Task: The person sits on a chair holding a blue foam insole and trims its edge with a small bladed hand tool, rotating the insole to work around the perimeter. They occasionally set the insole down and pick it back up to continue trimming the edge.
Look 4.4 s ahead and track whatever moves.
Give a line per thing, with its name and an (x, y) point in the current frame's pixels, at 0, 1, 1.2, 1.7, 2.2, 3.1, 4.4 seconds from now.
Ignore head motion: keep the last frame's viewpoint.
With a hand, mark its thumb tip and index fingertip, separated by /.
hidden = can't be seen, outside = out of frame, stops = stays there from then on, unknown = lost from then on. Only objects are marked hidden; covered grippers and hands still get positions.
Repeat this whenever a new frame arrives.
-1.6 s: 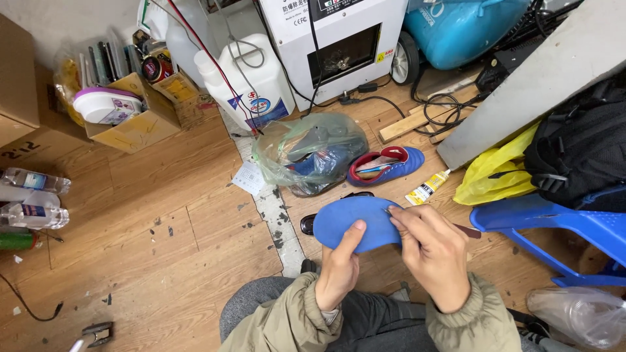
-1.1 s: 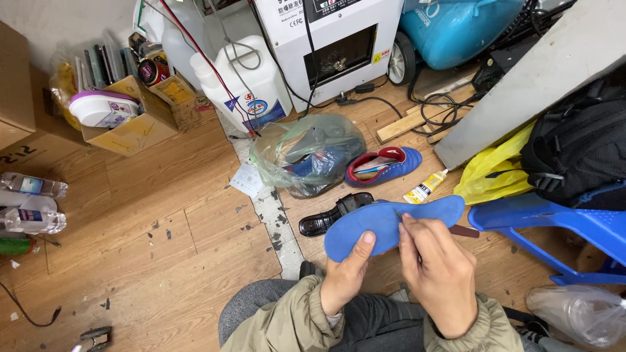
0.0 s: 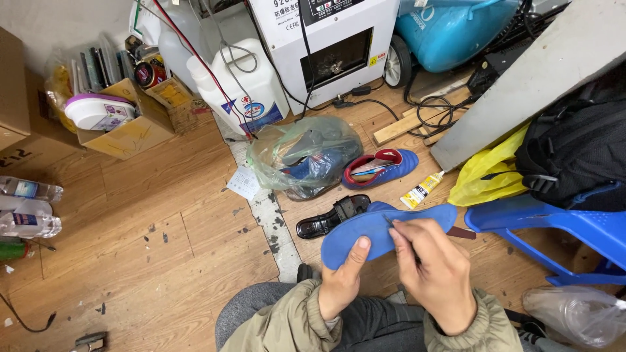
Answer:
wooden-handled metal trimming tool: (389, 223) (476, 262) (475, 264) (473, 259) (473, 259) (469, 265) (454, 286)
left hand: (365, 240)/(373, 227) (367, 240)/(375, 227) (368, 242)/(378, 229) (368, 242)/(378, 227) (368, 242)/(377, 229) (371, 245)/(379, 237) (375, 254)/(382, 238)
right hand: (395, 232)/(399, 222) (413, 240)/(399, 219) (413, 236)/(402, 217) (411, 238)/(400, 217) (410, 240)/(396, 220) (408, 243)/(396, 222) (399, 247)/(390, 231)

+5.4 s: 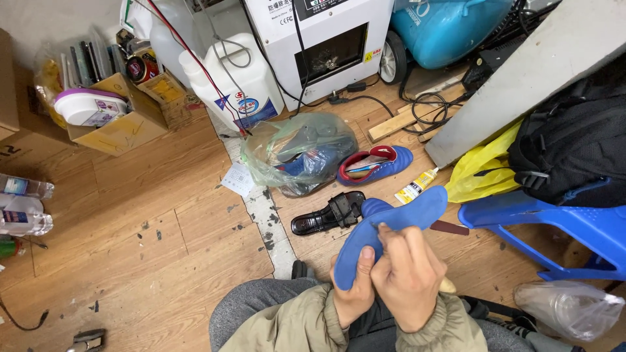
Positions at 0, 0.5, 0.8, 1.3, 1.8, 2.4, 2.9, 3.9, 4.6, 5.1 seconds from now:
blue foam insole: (378, 225) (387, 233) (358, 244) (344, 239) (326, 235) (335, 242) (341, 244) (348, 242) stops
wooden-handled metal trimming tool: (446, 286) (485, 274) (506, 234) (445, 147) (429, 155) (446, 197) (453, 211) (459, 227) (453, 239) (454, 237)
left hand: (368, 249)/(376, 235) (371, 242)/(379, 230) (367, 220)/(366, 206) (351, 238)/(365, 218) (287, 190)/(356, 201) (306, 196)/(365, 213) (311, 202)/(369, 217) (318, 207)/(372, 223) stops
right hand: (390, 246)/(380, 228) (420, 232)/(410, 219) (427, 203)/(419, 198) (390, 195)/(377, 185) (376, 205)/(363, 196) (388, 228)/(374, 207) (391, 230)/(377, 210) (397, 230)/(383, 214) stops

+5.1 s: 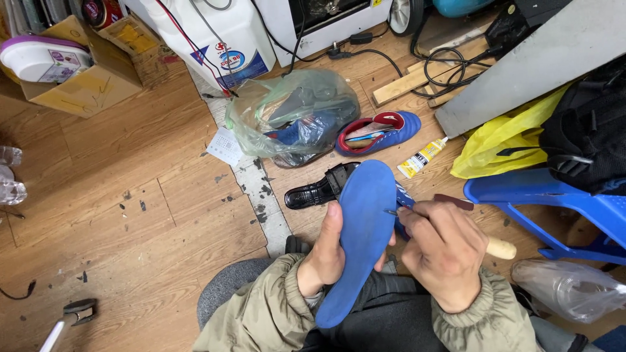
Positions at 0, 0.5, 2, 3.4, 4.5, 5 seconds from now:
blue foam insole: (363, 242) (365, 244) (365, 244) (363, 243) (361, 242) (351, 236)
wooden-handled metal trimming tool: (493, 246) (495, 245) (497, 239) (504, 246) (500, 252) (452, 213)
left hand: (326, 204)/(387, 222) (327, 207)/(388, 222) (328, 208)/(390, 231) (322, 202)/(388, 211) (323, 199)/(386, 207) (322, 176)/(382, 176)
right hand: (418, 232)/(405, 213) (419, 232)/(405, 213) (420, 229)/(407, 211) (421, 229)/(412, 220) (427, 227)/(418, 218) (508, 187)/(501, 185)

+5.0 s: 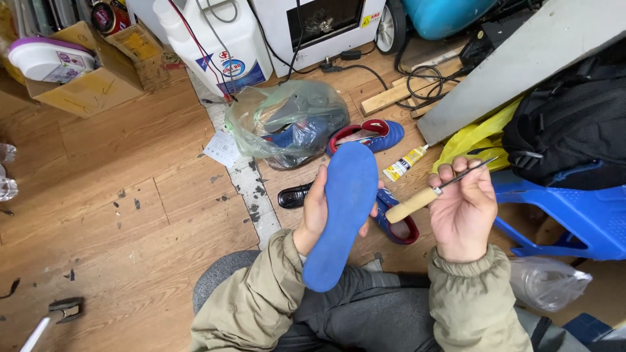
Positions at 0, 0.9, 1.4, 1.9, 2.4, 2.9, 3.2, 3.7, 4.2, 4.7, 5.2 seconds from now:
blue foam insole: (345, 215) (344, 217) (334, 207) (326, 209) (328, 218) stops
wooden-handled metal trimming tool: (432, 193) (465, 135) (421, 161) (440, 180) (418, 190) (414, 194) (413, 193) (402, 194) stops
left hand: (320, 161)/(372, 163) (319, 165)/(377, 190) (310, 173)/(365, 191) (315, 170)/(370, 195) (323, 175)/(371, 202) (320, 175)/(365, 201) (319, 177)/(367, 202) (322, 176)/(367, 201) stops
right hand: (477, 167)/(472, 167) (446, 155)/(454, 122) (447, 171)/(422, 147) (472, 188)/(446, 168) (450, 194)/(422, 179) (438, 196)/(416, 184) (439, 193)/(417, 185) (427, 194)/(409, 186) (430, 196)/(410, 188) (427, 198)/(405, 188) (424, 198)/(405, 190)

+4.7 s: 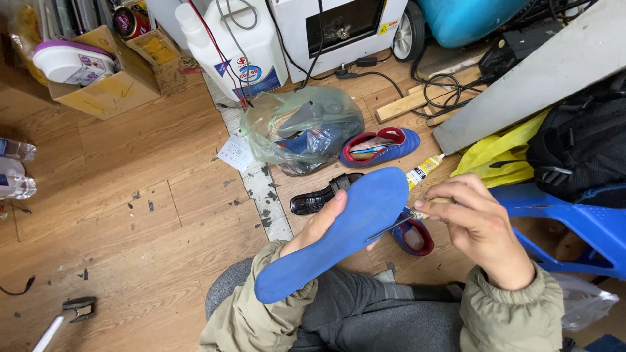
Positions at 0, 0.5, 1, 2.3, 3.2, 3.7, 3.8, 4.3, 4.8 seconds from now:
blue foam insole: (340, 235) (340, 236) (344, 235) (350, 236) (352, 238) (351, 238) (349, 234) (353, 226) (354, 221)
wooden-handled metal trimming tool: (419, 214) (418, 215) (414, 214) (420, 213) (435, 203) (437, 198) (417, 212) (464, 180) (453, 191)
left hand: (341, 192)/(377, 225) (340, 192)/(380, 222) (339, 193)/(377, 217) (337, 195)/(389, 216) (338, 196)/(389, 217) (336, 199)/(388, 217) (335, 195)/(386, 213) (326, 198)/(384, 206) (325, 200)/(383, 200)
right hand: (443, 215)/(421, 205) (440, 215)/(421, 207) (436, 213)/(417, 205) (438, 214)/(429, 208) (450, 201)/(439, 191) (457, 196)/(442, 184) (438, 214)/(425, 207) (466, 187)/(476, 173) (458, 195)/(462, 181)

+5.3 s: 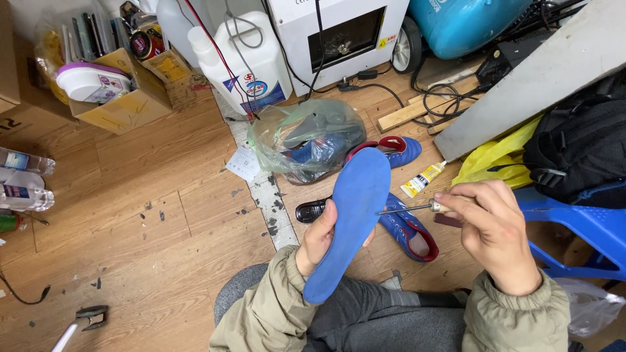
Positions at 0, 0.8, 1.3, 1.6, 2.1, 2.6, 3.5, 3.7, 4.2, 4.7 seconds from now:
wooden-handled metal trimming tool: (437, 205) (444, 198) (445, 197) (437, 204) (442, 195) (422, 205) (424, 203) (421, 203) (408, 210) (402, 211)
left hand: (326, 199)/(379, 205) (330, 195)/(376, 214) (331, 193)/(374, 214) (332, 193)/(371, 216) (332, 191)/(373, 217) (334, 189)/(377, 213) (337, 191)/(373, 217) (336, 188)/(374, 216) (333, 188)/(376, 208) (333, 187)/(377, 211)
right hand: (467, 214)/(442, 194) (481, 211)/(447, 190) (475, 206)/(447, 188) (469, 208)/(437, 193) (467, 199)/(441, 185) (451, 210)/(424, 197) (446, 204)/(425, 192) (447, 209)/(421, 195) (432, 209)/(414, 201) (430, 217)/(411, 205)

